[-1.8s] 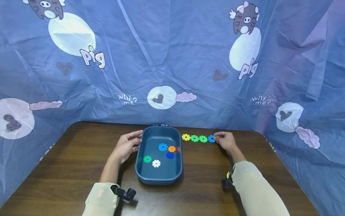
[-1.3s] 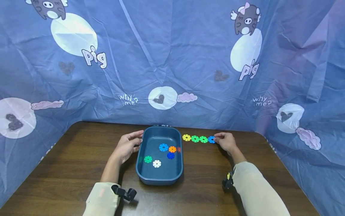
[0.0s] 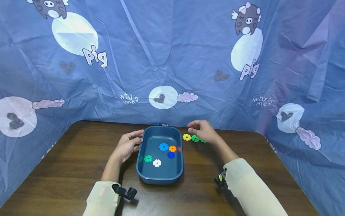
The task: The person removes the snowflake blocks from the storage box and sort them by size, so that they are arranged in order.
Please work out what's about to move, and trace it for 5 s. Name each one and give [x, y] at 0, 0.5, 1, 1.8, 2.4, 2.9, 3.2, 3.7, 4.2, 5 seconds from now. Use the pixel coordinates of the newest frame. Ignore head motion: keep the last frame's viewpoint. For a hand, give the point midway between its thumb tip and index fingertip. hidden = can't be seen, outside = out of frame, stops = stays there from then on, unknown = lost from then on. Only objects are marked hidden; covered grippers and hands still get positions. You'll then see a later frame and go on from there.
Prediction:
light blue snowflake block: [164, 147] [164, 147] [164, 147] [161, 149] [157, 153] [156, 154] [156, 153] [156, 153] [163, 142] [192, 132]
right hand: [186, 128] [167, 133] [161, 138] [158, 146] [154, 151] [153, 152] [153, 152] [155, 147] [162, 136] [190, 128]

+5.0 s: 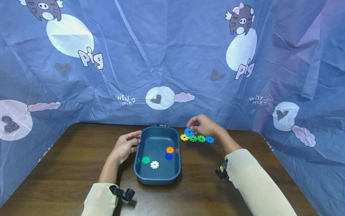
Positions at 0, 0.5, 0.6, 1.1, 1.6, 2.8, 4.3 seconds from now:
light blue snowflake block: [189, 132] [210, 135] [213, 135] [221, 139] [218, 139] stops
right hand: [187, 128] [208, 130] [210, 131] [219, 135] [217, 136] [216, 134] [155, 142]

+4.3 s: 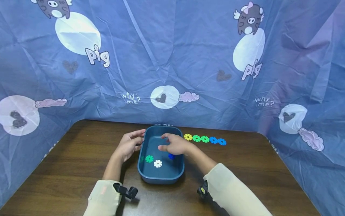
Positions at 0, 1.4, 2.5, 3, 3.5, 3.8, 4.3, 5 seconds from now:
orange snowflake block: hidden [158, 154] [156, 155] [156, 155] [156, 154] [156, 151] [172, 138] [203, 132]
right hand: [158, 141] [153, 156] [153, 152] [153, 152] [154, 151] [155, 146] [171, 133] [201, 129]

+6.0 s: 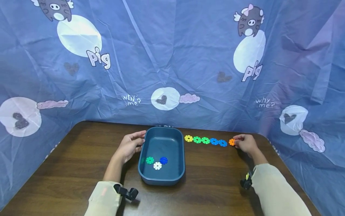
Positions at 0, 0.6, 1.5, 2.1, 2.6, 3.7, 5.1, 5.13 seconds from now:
dark blue snowflake block: [163, 160] [163, 160] [163, 160] [163, 160] [163, 160] [163, 160] [171, 145] [173, 144]
right hand: [230, 139] [229, 141] [227, 137] [195, 131] [174, 139] [161, 159] [170, 141] [171, 140]

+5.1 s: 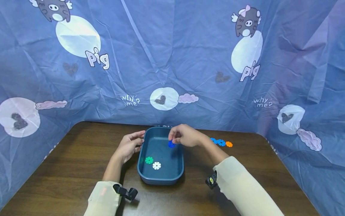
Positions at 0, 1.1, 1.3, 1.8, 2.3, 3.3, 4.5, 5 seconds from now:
dark blue snowflake block: [172, 144] [223, 136] [229, 139] [238, 143] [237, 144] stops
right hand: [170, 140] [220, 133] [226, 136] [236, 140] [234, 141] [234, 142] [189, 133] [166, 144]

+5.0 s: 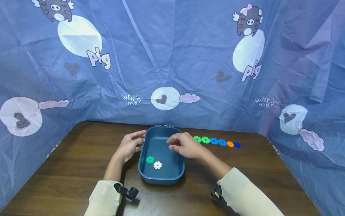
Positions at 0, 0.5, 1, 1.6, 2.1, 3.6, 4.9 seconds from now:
white snowflake block: [157, 165] [157, 165] [157, 165] [157, 165] [161, 156] [222, 133] [244, 145]
right hand: [167, 143] [157, 158] [155, 164] [156, 164] [159, 155] [219, 131] [242, 143]

